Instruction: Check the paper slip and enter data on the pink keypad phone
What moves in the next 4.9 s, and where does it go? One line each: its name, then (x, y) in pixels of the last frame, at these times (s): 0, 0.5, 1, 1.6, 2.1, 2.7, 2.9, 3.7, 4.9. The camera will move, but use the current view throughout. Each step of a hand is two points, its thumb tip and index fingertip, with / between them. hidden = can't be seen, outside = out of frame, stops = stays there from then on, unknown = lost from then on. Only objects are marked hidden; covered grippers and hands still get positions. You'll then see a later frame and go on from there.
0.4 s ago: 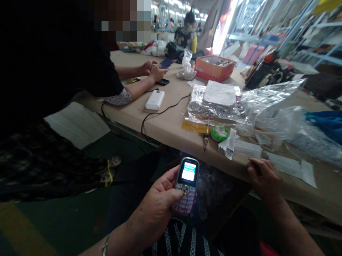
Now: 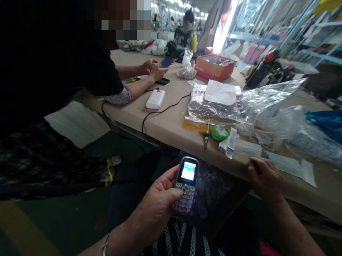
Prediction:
pink keypad phone: (186, 186) (185, 186) (181, 187) (179, 185) stops
left hand: (189, 192)/(191, 168) (189, 196)/(191, 169) (190, 196)/(187, 169) (187, 196)/(183, 167) (183, 195)/(181, 167) (183, 195)/(181, 167) stops

